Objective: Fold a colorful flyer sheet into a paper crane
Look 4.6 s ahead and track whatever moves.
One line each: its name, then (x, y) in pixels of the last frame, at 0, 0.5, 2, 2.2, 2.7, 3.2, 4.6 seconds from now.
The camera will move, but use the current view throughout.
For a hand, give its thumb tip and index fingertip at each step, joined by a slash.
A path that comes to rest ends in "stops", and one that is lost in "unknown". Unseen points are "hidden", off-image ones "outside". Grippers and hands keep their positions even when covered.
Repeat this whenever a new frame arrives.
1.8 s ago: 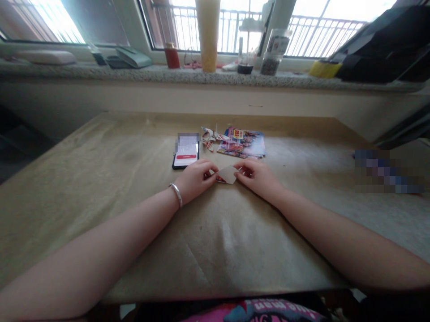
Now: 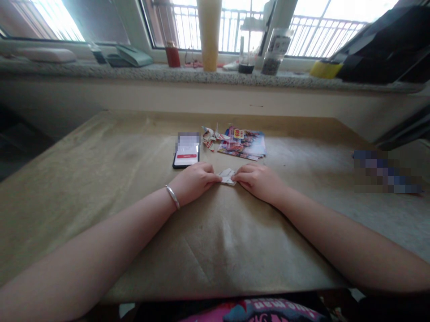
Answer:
small folded flyer paper: (228, 178) (226, 178) (225, 183) stops
left hand: (216, 180)/(221, 183) (212, 181)/(216, 184) (216, 182)/(223, 175) (217, 184)/(224, 177) (221, 189)/(222, 175) (220, 188)/(224, 179) (214, 186)/(221, 186)
right hand: (237, 180)/(232, 182) (239, 182)/(232, 184) (234, 186)/(229, 181) (232, 187)/(227, 180) (231, 191)/(225, 179) (229, 191)/(222, 177) (230, 184)/(222, 175)

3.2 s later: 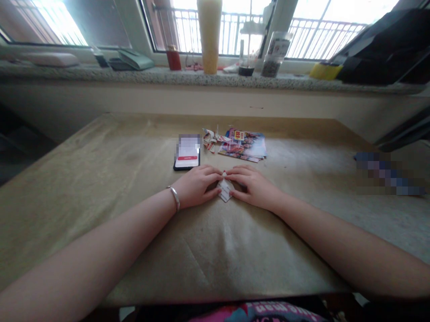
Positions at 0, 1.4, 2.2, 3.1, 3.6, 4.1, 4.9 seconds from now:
right hand: (230, 192)/(223, 179) (231, 186)/(222, 176) (231, 188)/(223, 176) (231, 184)/(226, 174) (231, 183)/(226, 173) (233, 181)/(230, 175) (230, 191)/(226, 185)

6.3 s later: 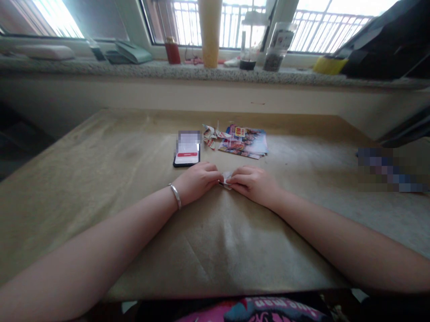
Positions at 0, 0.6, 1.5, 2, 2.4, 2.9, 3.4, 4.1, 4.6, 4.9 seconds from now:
left hand: (220, 180)/(221, 183) (219, 177)/(221, 183) (215, 187)/(227, 186) (213, 190)/(230, 189) (213, 190)/(230, 191) (215, 188)/(230, 184) (214, 186)/(227, 181) (217, 188)/(229, 181) (220, 191)/(232, 182) (216, 186)/(228, 184)
right hand: (230, 185)/(226, 186) (230, 184)/(232, 190) (237, 191)/(231, 193) (240, 191)/(234, 193) (250, 186)/(245, 189) (243, 182)/(234, 184) (237, 181)/(228, 173) (237, 176)/(228, 166) (236, 177)/(228, 166) (239, 175)/(229, 166)

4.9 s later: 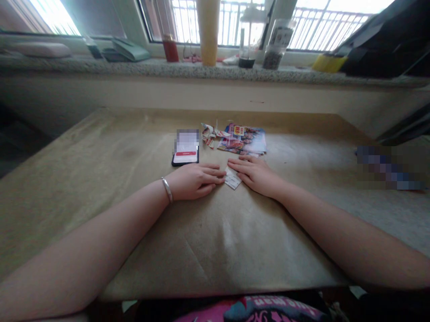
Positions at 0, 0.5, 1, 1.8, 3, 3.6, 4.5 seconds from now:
left hand: (214, 184)/(226, 183) (215, 182)/(221, 185) (219, 183)/(220, 183) (221, 178)/(219, 176) (220, 179)/(223, 178) (215, 173)/(215, 174) (215, 176)/(218, 175)
right hand: (238, 173)/(228, 165) (235, 178)/(229, 164) (234, 179)/(233, 172) (233, 179)/(234, 179) (235, 184)/(230, 177) (237, 176)/(235, 177) (232, 176)/(233, 178)

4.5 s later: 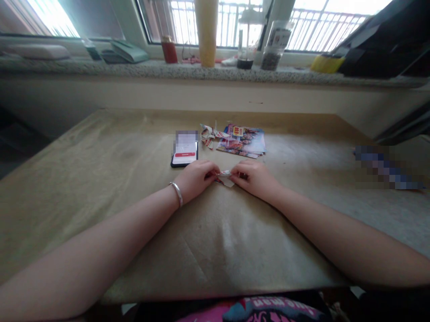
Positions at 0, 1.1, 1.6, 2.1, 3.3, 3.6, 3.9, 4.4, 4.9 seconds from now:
left hand: (215, 177)/(217, 176) (211, 177)/(219, 181) (214, 173)/(216, 173) (218, 179)/(218, 181) (208, 182)/(215, 185) (208, 178)/(217, 178) (214, 179)/(221, 174) stops
right hand: (231, 178)/(232, 179) (240, 176)/(236, 180) (237, 175)/(234, 175) (236, 174)/(235, 177) (246, 177)/(237, 178) (247, 178)/(241, 182) (237, 181)/(227, 177) (231, 188)/(221, 177) (231, 188)/(222, 177)

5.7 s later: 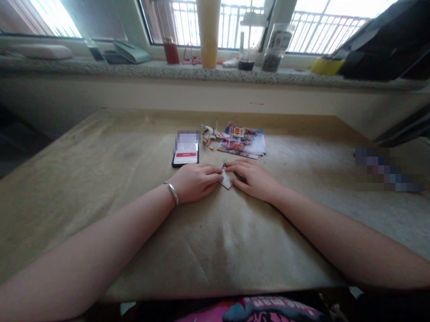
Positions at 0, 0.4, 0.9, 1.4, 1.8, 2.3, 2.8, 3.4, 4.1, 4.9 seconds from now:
left hand: (216, 183)/(224, 180) (218, 181)/(222, 181) (221, 180)/(218, 178) (220, 180)/(222, 172) (220, 179)/(221, 177) (224, 178)/(222, 179) (221, 175)/(220, 177) (219, 177)/(223, 179) (215, 179)/(220, 182) (215, 181)/(217, 182)
right hand: (232, 181)/(225, 172) (232, 178)/(229, 168) (233, 178)/(233, 174) (234, 177)/(231, 173) (234, 177)/(234, 179) (233, 177)/(235, 180) (233, 176)/(235, 177) (233, 177)/(227, 178) (237, 177)/(230, 180) (237, 178)/(231, 176)

